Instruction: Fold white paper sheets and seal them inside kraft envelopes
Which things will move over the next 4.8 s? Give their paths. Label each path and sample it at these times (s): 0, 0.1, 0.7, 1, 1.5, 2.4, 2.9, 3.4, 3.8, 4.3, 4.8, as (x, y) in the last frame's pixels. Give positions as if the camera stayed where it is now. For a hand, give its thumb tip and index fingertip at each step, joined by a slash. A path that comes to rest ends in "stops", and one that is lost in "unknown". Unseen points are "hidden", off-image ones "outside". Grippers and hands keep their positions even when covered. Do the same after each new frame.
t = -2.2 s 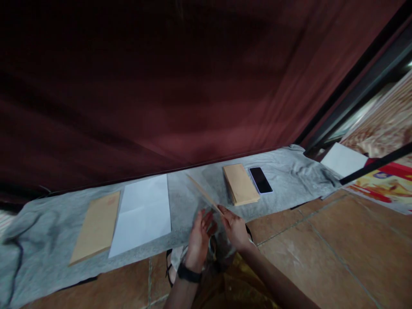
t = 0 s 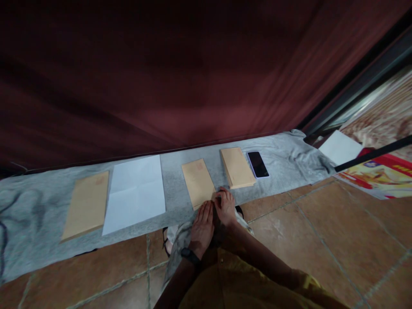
kraft envelope: (198, 183) (199, 183) (199, 182) (199, 182) (199, 183) (200, 184) (201, 183) (199, 183) (199, 183) (203, 184) (215, 170)
left hand: (209, 222)/(214, 205) (209, 222)/(213, 205) (208, 222)/(207, 206) (208, 222)/(204, 206) (205, 225)/(201, 208) (200, 226)/(201, 208) (197, 212)/(195, 202) (198, 205)/(196, 201) (200, 205)/(198, 206) (207, 204)/(202, 207) (212, 197)/(212, 198)
right hand: (218, 199)/(217, 195) (218, 200)/(216, 195) (214, 214)/(208, 202) (217, 212)/(212, 200) (207, 220)/(203, 207) (210, 218)/(206, 204) (212, 217)/(208, 202) (212, 217)/(208, 202) (212, 216)/(208, 202) (213, 207)/(205, 196) (234, 185)/(228, 183)

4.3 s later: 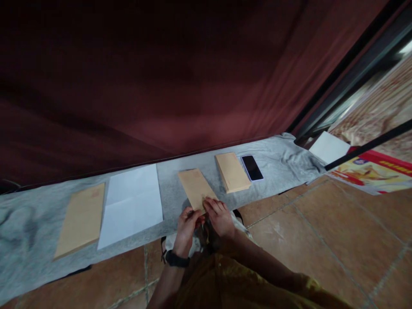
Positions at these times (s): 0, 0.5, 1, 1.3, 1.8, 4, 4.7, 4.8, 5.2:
kraft envelope: (198, 190) (208, 176) (219, 174) (230, 167) (233, 170) stops
white paper sheet: (132, 203) (132, 203) (132, 203) (132, 203) (132, 203) (138, 208) (164, 193) (164, 187) (162, 167)
left hand: (203, 210)/(199, 213) (208, 202)/(208, 204) (226, 199)/(223, 199) (231, 185)/(229, 183) (230, 184)/(227, 179) (111, 212)/(111, 216) (138, 206)/(135, 206) (136, 200)/(132, 201) (136, 194)/(138, 191)
right hand: (210, 213)/(202, 202) (229, 189)/(223, 187) (234, 193)/(232, 194) (243, 183)/(243, 188) (245, 184)/(245, 189) (159, 195)/(160, 195) (189, 187)/(193, 188) (190, 182)/(195, 182) (196, 179)/(198, 178)

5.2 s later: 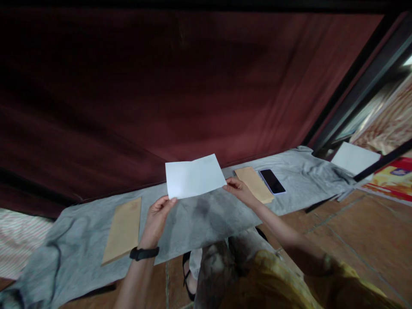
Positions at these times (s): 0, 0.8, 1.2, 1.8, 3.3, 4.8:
white paper sheet: (195, 178) (207, 219) (203, 208) stops
left hand: (177, 200)/(176, 199) (189, 240)/(194, 229) (188, 225)/(189, 227) (187, 218)/(184, 213) (205, 226)/(202, 212) unknown
right hand: (224, 187)/(224, 188) (231, 217)/(224, 216) (227, 209)/(225, 209) (228, 207)/(224, 199) (207, 219)/(206, 207) (216, 231)/(214, 218)

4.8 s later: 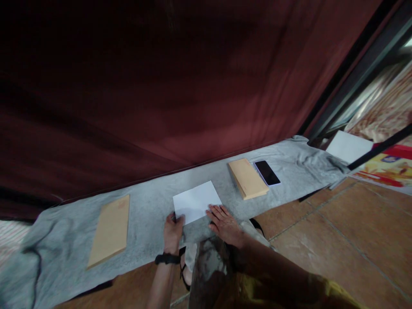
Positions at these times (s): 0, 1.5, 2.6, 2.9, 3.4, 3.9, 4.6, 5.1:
white paper sheet: (197, 203) (211, 214) stops
right hand: (209, 226)/(207, 213) (232, 217)/(228, 220) (228, 210)/(225, 204) (227, 210)/(224, 204) (228, 210)/(224, 204) (223, 210)/(221, 204) (221, 209)/(217, 201) (226, 207)/(218, 201)

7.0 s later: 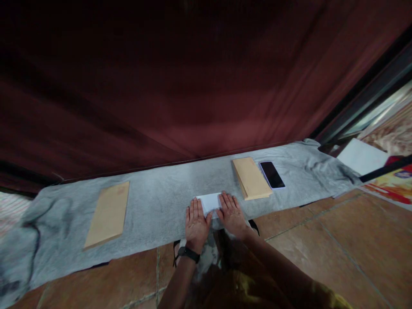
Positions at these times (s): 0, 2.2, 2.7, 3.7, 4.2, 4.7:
left hand: (210, 213)/(199, 200) (200, 207)/(198, 207) (199, 209)/(197, 210) (96, 230)/(87, 232) unknown
right hand: (218, 210)/(220, 196) (229, 200)/(228, 192) (207, 220)/(200, 209) (207, 217)/(202, 208) (208, 215)/(203, 206) (212, 211)/(206, 206)

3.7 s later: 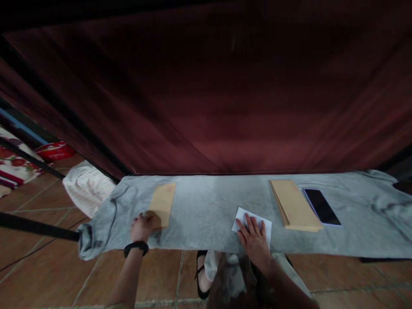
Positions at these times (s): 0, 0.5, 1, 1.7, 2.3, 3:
kraft envelope: (159, 205) hidden hidden (206, 212) stops
right hand: (241, 233)/(237, 221) (242, 231)/(237, 220) (247, 228)/(241, 221) (248, 231)/(241, 222) (232, 228)/(226, 217) (234, 226)/(227, 219)

